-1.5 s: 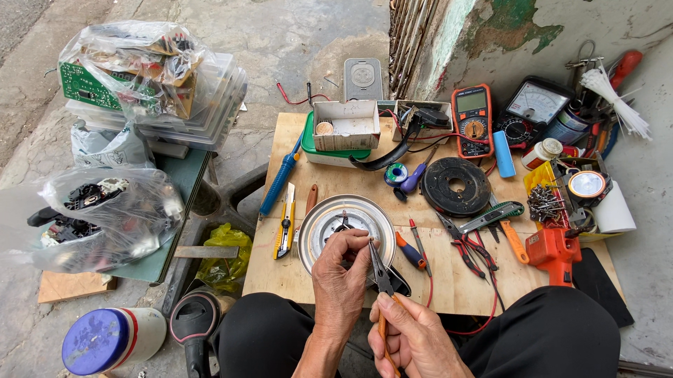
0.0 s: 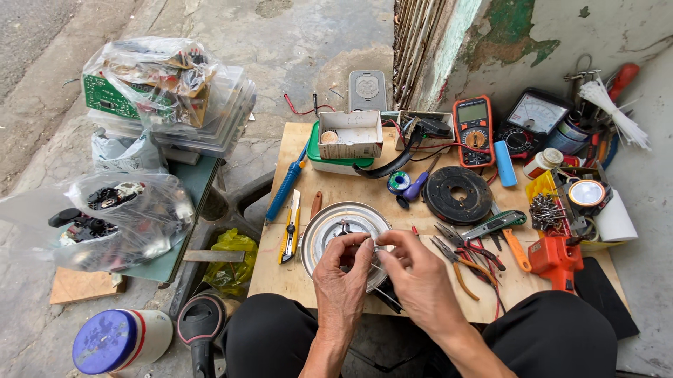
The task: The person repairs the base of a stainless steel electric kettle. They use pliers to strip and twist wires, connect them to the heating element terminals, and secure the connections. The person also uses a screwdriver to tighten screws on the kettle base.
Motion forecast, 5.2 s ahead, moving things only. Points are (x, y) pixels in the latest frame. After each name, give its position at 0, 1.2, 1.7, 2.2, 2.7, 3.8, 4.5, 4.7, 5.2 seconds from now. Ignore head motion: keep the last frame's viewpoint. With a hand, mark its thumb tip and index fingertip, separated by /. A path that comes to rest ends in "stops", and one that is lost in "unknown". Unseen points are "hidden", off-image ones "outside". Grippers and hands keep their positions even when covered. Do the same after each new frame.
stainless steel electric kettle: (346, 244) (343, 254) stops
left hand: (370, 244)/(372, 239) (329, 236)/(335, 232) (342, 245)/(338, 227) (346, 240)/(341, 229) stops
right hand: (377, 255)/(376, 244) (373, 243)/(369, 244) (372, 245)/(360, 233) (370, 250)/(368, 242) (367, 249)/(367, 243) (370, 249)/(366, 247) (368, 246)/(365, 246) (363, 247)/(361, 243) (366, 245)/(368, 249)

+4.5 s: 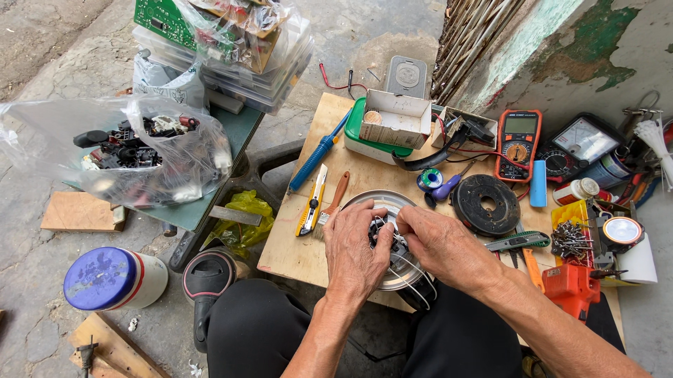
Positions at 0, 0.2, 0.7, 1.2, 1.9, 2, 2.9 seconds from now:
stainless steel electric kettle: (383, 240) (382, 241) (382, 242) (381, 242) (399, 237) (403, 236) (380, 257)
left hand: (392, 224)/(387, 213) (391, 226)/(386, 213) (391, 225)/(385, 214) (390, 224)/(385, 214) (380, 229)/(384, 198) (387, 226)/(389, 204) (390, 222)/(383, 215)
right hand: (409, 237)/(407, 236) (404, 236)/(403, 232) (407, 235)/(409, 240) (403, 236)/(409, 240) (434, 232)/(434, 207) (437, 232)/(438, 205) (421, 233)/(405, 218)

